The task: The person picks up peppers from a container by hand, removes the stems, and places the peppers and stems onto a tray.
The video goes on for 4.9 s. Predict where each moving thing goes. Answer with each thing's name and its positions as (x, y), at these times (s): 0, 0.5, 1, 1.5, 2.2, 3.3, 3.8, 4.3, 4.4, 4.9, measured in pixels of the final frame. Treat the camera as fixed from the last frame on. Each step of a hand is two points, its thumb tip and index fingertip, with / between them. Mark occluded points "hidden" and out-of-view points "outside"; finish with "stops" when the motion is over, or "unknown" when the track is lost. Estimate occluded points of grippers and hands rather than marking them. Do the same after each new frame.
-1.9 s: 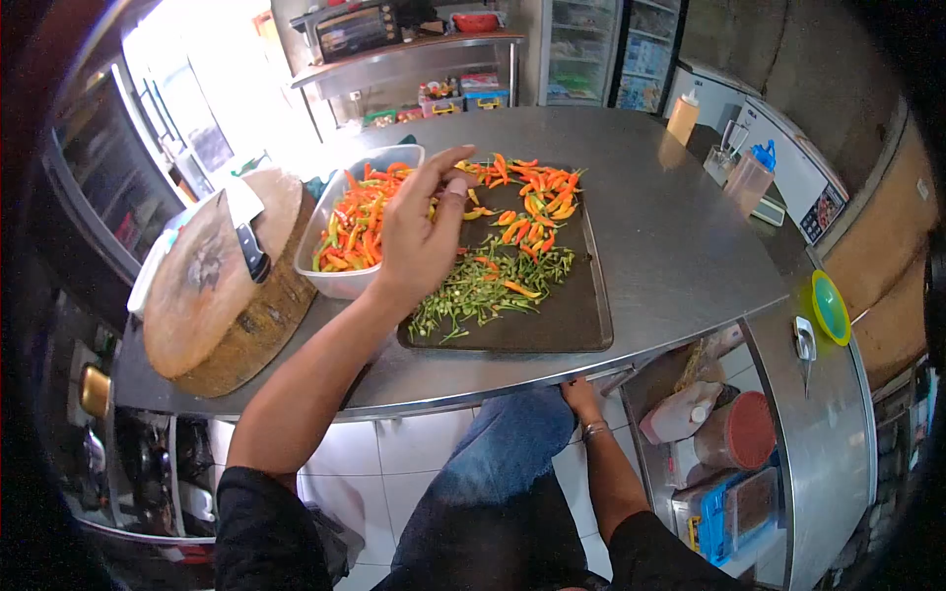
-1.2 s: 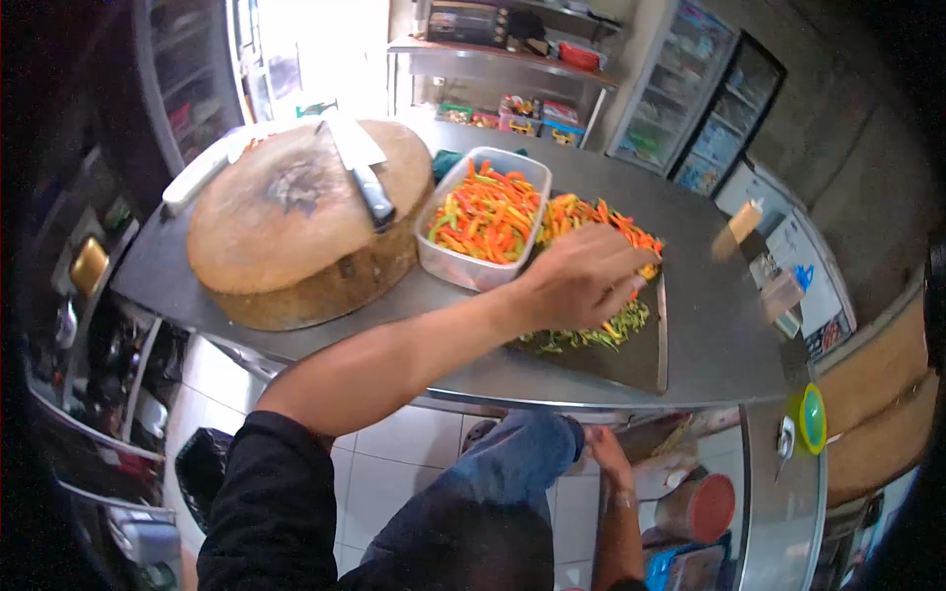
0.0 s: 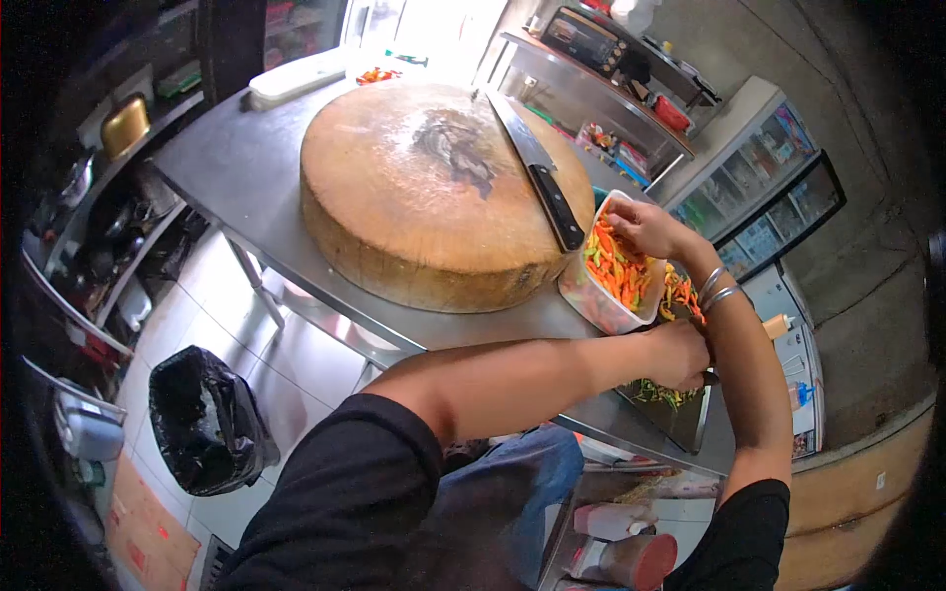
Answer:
clear plastic container of chili peppers: (613, 269) (613, 269) (616, 261) (604, 252) stops
left hand: (699, 377)/(685, 363) (695, 375)/(682, 363) (690, 359)/(681, 340) (739, 337)/(725, 330) (665, 276)/(644, 241) (675, 267)/(678, 245) (697, 295)/(695, 287) (710, 311)/(696, 305) (714, 312)/(697, 307) (703, 318)/(691, 319)
right hand: (613, 206)/(607, 199) (611, 225)/(617, 216) (649, 212)/(640, 201) (718, 292)/(709, 274) (688, 310)/(686, 289) (676, 315)/(674, 309) (704, 297)/(710, 295) (707, 303)/(709, 296) (705, 306)/(708, 299) (703, 310)/(702, 307)

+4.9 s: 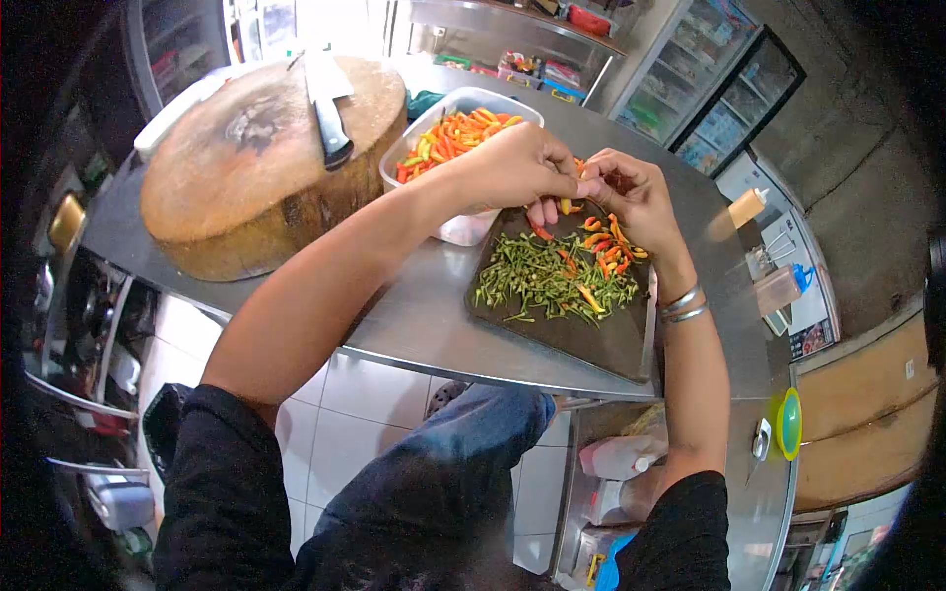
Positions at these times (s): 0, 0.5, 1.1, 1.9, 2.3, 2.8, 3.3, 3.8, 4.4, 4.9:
handful of orange and yellow chili peppers: (576, 167) (559, 161) (545, 168) (562, 160) (565, 159) (531, 168) (531, 162) (562, 161) (530, 158) (519, 151)
left hand: (582, 189)/(569, 197) (560, 145)/(570, 149) (584, 151)/(571, 158) (576, 177)/(579, 165) (578, 172)/(578, 156) (565, 151)/(578, 152) (576, 128)/(563, 151) (587, 168)/(580, 166) (554, 128)/(559, 139) (545, 103)/(550, 129)
right hand: (583, 180)/(584, 178) (597, 185)/(599, 183) (589, 160)/(588, 147) (581, 173)/(578, 172) (582, 172)/(579, 172) (595, 180)/(588, 201) (582, 179)/(585, 172) (587, 161)/(590, 154) (586, 202)/(586, 197) (586, 189)/(582, 181)

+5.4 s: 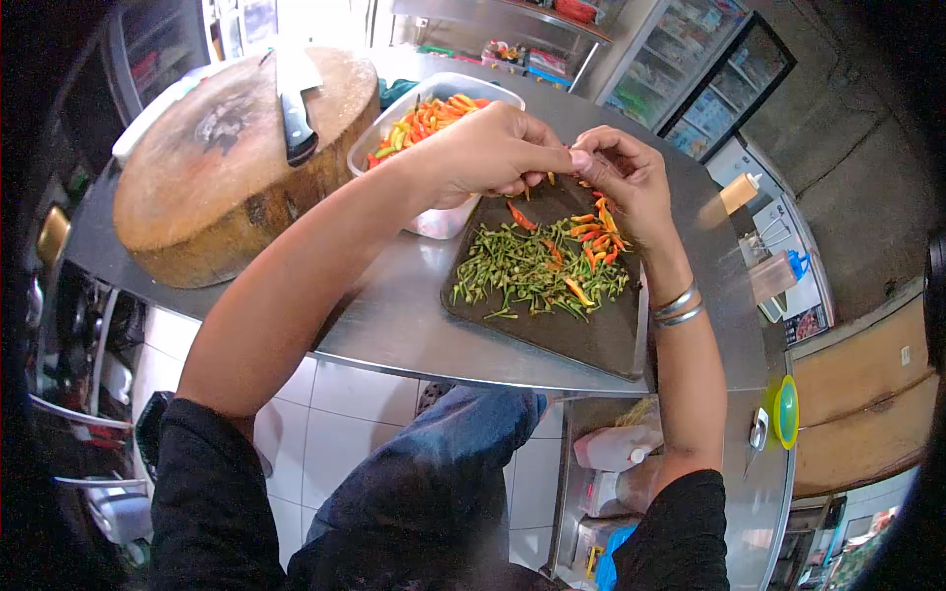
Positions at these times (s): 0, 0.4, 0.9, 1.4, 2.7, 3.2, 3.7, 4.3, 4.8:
handful of orange and yellow chili peppers: (499, 140) (501, 143) (504, 148) hidden (488, 139) (505, 141) (513, 157) (532, 138) (491, 138)
left hand: (585, 157)/(554, 178) (581, 191)/(561, 201) (539, 114)/(537, 141) (580, 140)/(543, 156) (532, 91)/(511, 115) (545, 98)/(541, 126) (572, 126)/(548, 147) (570, 126)/(551, 142) (515, 98)/(524, 112)
right hand: (575, 157)/(576, 151) (582, 184)/(578, 176) (580, 205)/(586, 198) (576, 164)/(580, 150) (590, 210)/(611, 209) (587, 205)/(600, 198) (577, 154)/(570, 148) (571, 156)/(573, 154) (586, 193)/(580, 186)

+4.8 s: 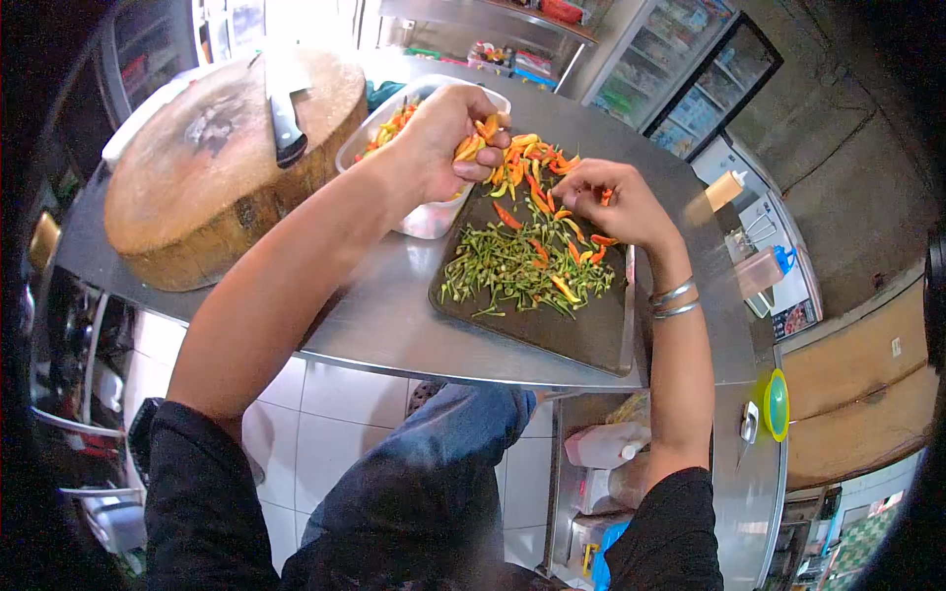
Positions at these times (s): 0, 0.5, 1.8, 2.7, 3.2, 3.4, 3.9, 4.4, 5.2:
handful of orange and yellow chili peppers: (477, 139) (509, 135) (530, 166) (489, 149) (523, 152) (529, 165) (486, 145) (522, 153) (497, 148)
left hand: (501, 99)/(510, 113) (562, 123)/(525, 153) (571, 196)/(542, 211) (535, 112)/(525, 137) (577, 168)/(540, 189) (573, 183)/(541, 201) (540, 110)/(515, 134) (569, 171)/(545, 182) (534, 127)/(533, 144)
right hand: (571, 192)/(565, 185) (572, 158)/(564, 140) (566, 182)/(562, 181) (568, 166)/(565, 167) (558, 158)/(554, 151) (564, 170)/(553, 180) (562, 233)/(563, 223) (565, 158)/(563, 147) (588, 207)/(586, 206)

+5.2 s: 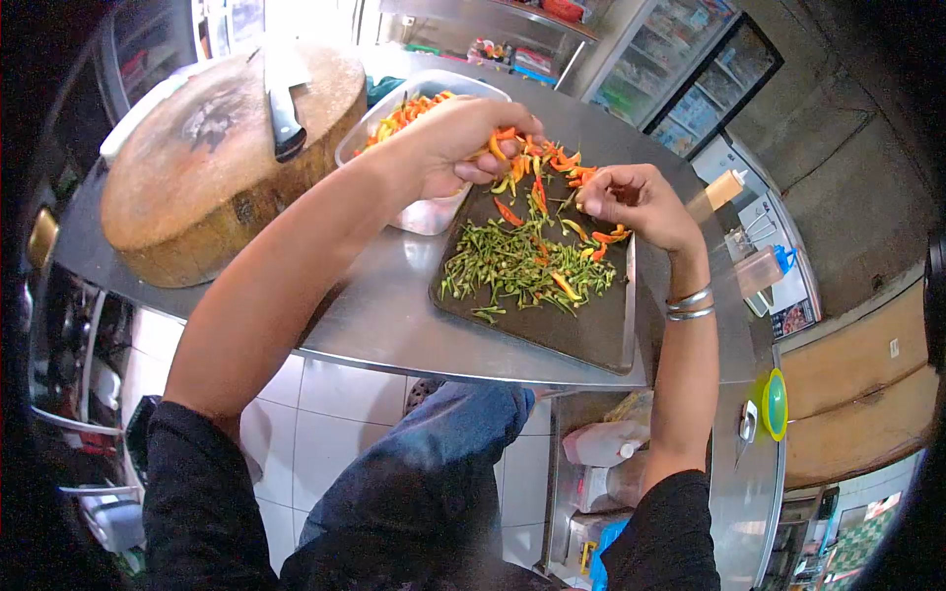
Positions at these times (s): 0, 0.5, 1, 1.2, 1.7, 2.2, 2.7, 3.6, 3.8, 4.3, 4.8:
handful of orange and yellow chili peppers: (498, 143) (476, 135) (480, 141) (492, 151) (529, 154) (483, 137) (492, 144) (525, 146) (530, 158) (489, 139) (502, 150)
left hand: (536, 122)/(535, 140) (514, 105)/(517, 118) (527, 91)/(513, 122) (550, 104)/(530, 140) (568, 184)/(544, 192) (522, 103)/(516, 125) (549, 105)/(521, 131) (576, 159)/(545, 180) (576, 184)/(544, 195) (536, 110)/(525, 131) (550, 112)/(531, 142)
right hand: (590, 204)/(588, 203) (581, 219)/(583, 210) (566, 198)/(566, 189) (575, 163)/(569, 155) (570, 177)/(564, 175) (584, 235)/(575, 227) (588, 220)/(582, 207) (567, 167)/(570, 159) (563, 178)/(561, 175) (564, 181)/(548, 168) (574, 167)/(577, 160)

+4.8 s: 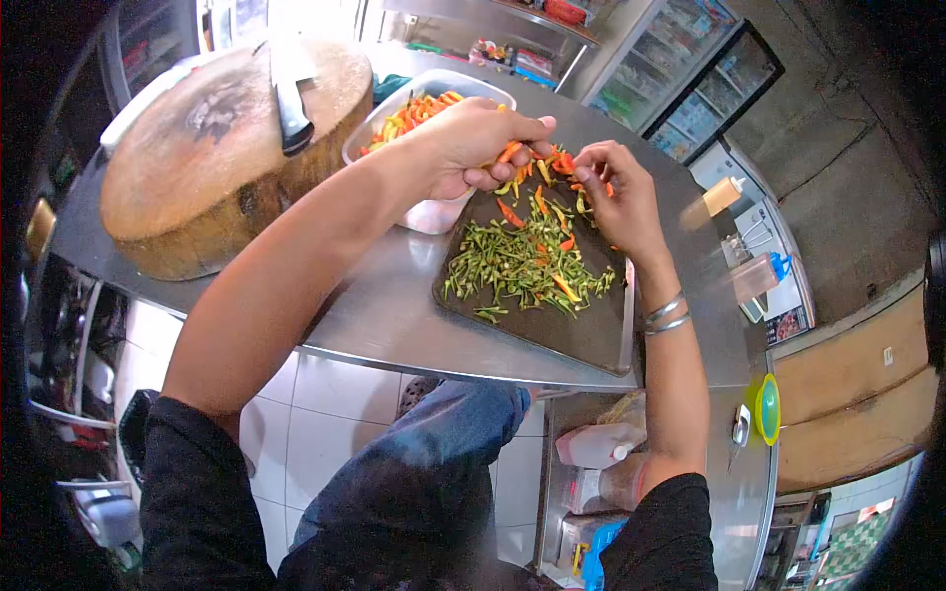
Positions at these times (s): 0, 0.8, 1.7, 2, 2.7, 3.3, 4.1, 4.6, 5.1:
handful of orange and yellow chili peppers: (508, 152) (518, 159) (498, 144) (497, 144) (514, 159) (546, 172) (506, 155) (555, 173) (499, 142)
left hand: (557, 116)/(538, 144) (563, 152)/(548, 174) (548, 108)/(535, 132) (550, 113)/(534, 133) (566, 133)/(540, 151) (586, 203)/(558, 208) (563, 112)/(538, 149) (581, 200)/(541, 190) (548, 108)/(545, 132)
right hand: (578, 170)/(581, 164) (595, 165)/(594, 164) (614, 179)/(608, 167) (592, 209)/(588, 191) (571, 175)/(571, 159) (587, 182)/(584, 180) (578, 191)/(570, 175) (578, 182)/(575, 175) (604, 218)/(591, 204)

